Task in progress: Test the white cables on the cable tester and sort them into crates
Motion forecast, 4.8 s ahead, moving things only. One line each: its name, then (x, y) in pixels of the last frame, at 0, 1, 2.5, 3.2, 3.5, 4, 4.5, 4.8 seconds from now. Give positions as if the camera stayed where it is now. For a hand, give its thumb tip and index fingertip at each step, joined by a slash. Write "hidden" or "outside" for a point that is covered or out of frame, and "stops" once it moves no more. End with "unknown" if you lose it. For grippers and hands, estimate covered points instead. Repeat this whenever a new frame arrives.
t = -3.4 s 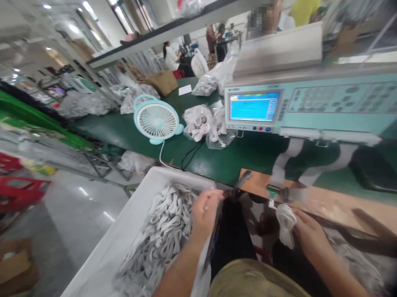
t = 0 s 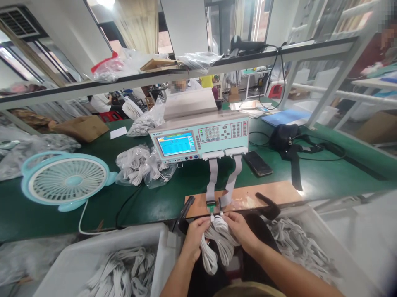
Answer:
coiled white cable: (223, 246) (246, 282) (225, 237) (223, 235) (222, 233) (222, 233) (224, 236) (234, 253)
coiled white cable: (209, 257) (231, 283) (213, 261) (211, 253) (215, 251) (214, 251) (220, 260) (222, 273)
left hand: (213, 221)/(213, 220) (238, 244)/(236, 242) (218, 222)/(219, 231) (215, 219)/(216, 228) (214, 216)/(217, 226) (214, 215)/(215, 226) (216, 219)/(219, 226) (226, 227)/(226, 239)
right hand: (221, 216)/(223, 223) (261, 248)/(258, 242) (222, 217)/(225, 227) (219, 215)/(220, 221) (219, 215)/(218, 219) (220, 216)/(219, 222) (221, 216)/(222, 222) (229, 228)/(235, 238)

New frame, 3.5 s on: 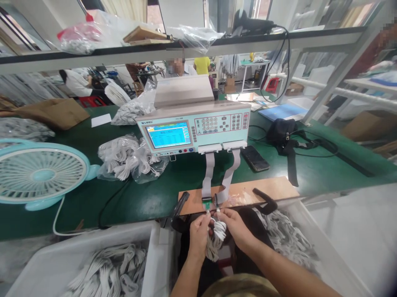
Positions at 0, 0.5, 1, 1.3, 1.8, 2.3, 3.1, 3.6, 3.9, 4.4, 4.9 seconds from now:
coiled white cable: (219, 231) (219, 231) (221, 234) (231, 251) hidden hidden hidden hidden hidden hidden hidden
coiled white cable: (211, 249) (210, 249) (216, 258) (218, 273) (231, 253) (236, 244) (243, 291) (225, 241) (223, 234) (221, 229) (221, 229)
left hand: (210, 213)/(213, 222) (210, 212)/(211, 222) (212, 216)/(215, 223) (223, 224)/(223, 237) (219, 217)/(222, 227) (241, 268)/(227, 239) (239, 273)/(246, 272) (217, 231)/(218, 231) (214, 229)/(215, 224) (211, 217)/(214, 225) (209, 216)/(212, 225)
right hand: (217, 212)/(214, 216) (217, 213)/(215, 219) (218, 213)/(218, 219) (227, 226)/(232, 235) (238, 250)/(234, 258) (237, 234)/(236, 245) (245, 271)/(243, 281) (221, 219)/(222, 229) (219, 214)/(221, 224) (217, 212)/(218, 222) (217, 211)/(218, 221)

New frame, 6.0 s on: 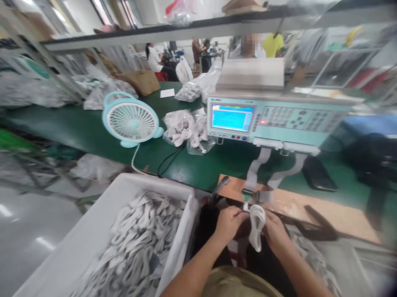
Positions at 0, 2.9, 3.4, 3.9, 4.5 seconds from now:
coiled white cable: (256, 226) (261, 230) (278, 256) hidden hidden
coiled white cable: hidden (247, 216) (257, 243) (274, 250) (273, 249)
coiled white cable: hidden (237, 210) (243, 232) (259, 239) (253, 237)
left hand: (249, 214)/(249, 222) (252, 223)/(249, 209) (256, 245)/(259, 232) (278, 256)/(279, 238) unknown
right hand: (256, 214)/(256, 215) (264, 211)/(259, 218) (281, 235)/(280, 248) (274, 257)/(270, 248) (280, 260)/(271, 261)

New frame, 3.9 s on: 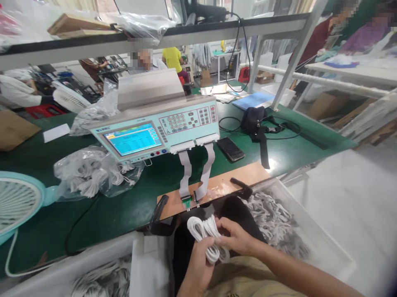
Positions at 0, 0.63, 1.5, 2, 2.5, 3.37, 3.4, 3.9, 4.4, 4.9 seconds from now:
coiled white cable: (215, 235) (216, 234) (205, 259) (205, 240) (204, 226) (201, 223) (201, 223) (202, 223) (202, 225) (200, 220)
coiled white cable: (201, 237) (197, 238) (192, 241) (183, 229) (182, 222) (178, 221) (178, 221) (178, 221) (178, 221) (178, 214)
right hand: (214, 243)/(213, 235) (221, 239)/(218, 244) (210, 256)/(211, 256) (205, 227)/(206, 231) (199, 211)/(200, 216) (197, 209)/(199, 215) stops

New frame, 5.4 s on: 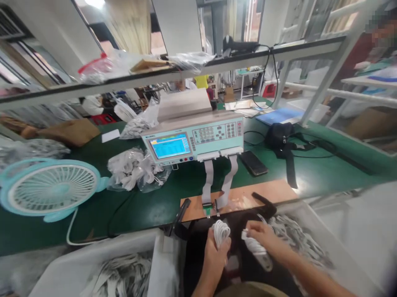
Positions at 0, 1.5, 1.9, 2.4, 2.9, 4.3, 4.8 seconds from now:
left hand: (228, 235)/(224, 231) (218, 234)/(222, 236) (212, 234)/(212, 231) (210, 224)/(213, 235) (209, 222)/(212, 233) (143, 273)/(148, 257) unknown
right hand: (246, 231)/(252, 237) (220, 220)/(221, 227) (219, 218)/(222, 226) stops

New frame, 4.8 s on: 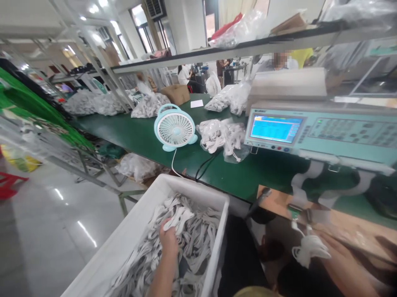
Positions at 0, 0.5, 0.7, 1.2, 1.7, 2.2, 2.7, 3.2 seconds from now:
coiled white cable: (311, 250) (316, 252) (315, 250) outside hidden hidden hidden hidden
coiled white cable: hidden (258, 249) (309, 266) (329, 295) (355, 285) (330, 286) (320, 268) (323, 278)
coiled white cable: hidden (249, 271) (291, 276) outside outside outside outside outside
right hand: (311, 233)/(306, 232) (321, 232)/(314, 240) (318, 231)/(316, 242) (381, 294)/outside (360, 278)/(341, 279) (340, 285)/(327, 264) (331, 274)/(311, 265) (333, 277)/(320, 274)

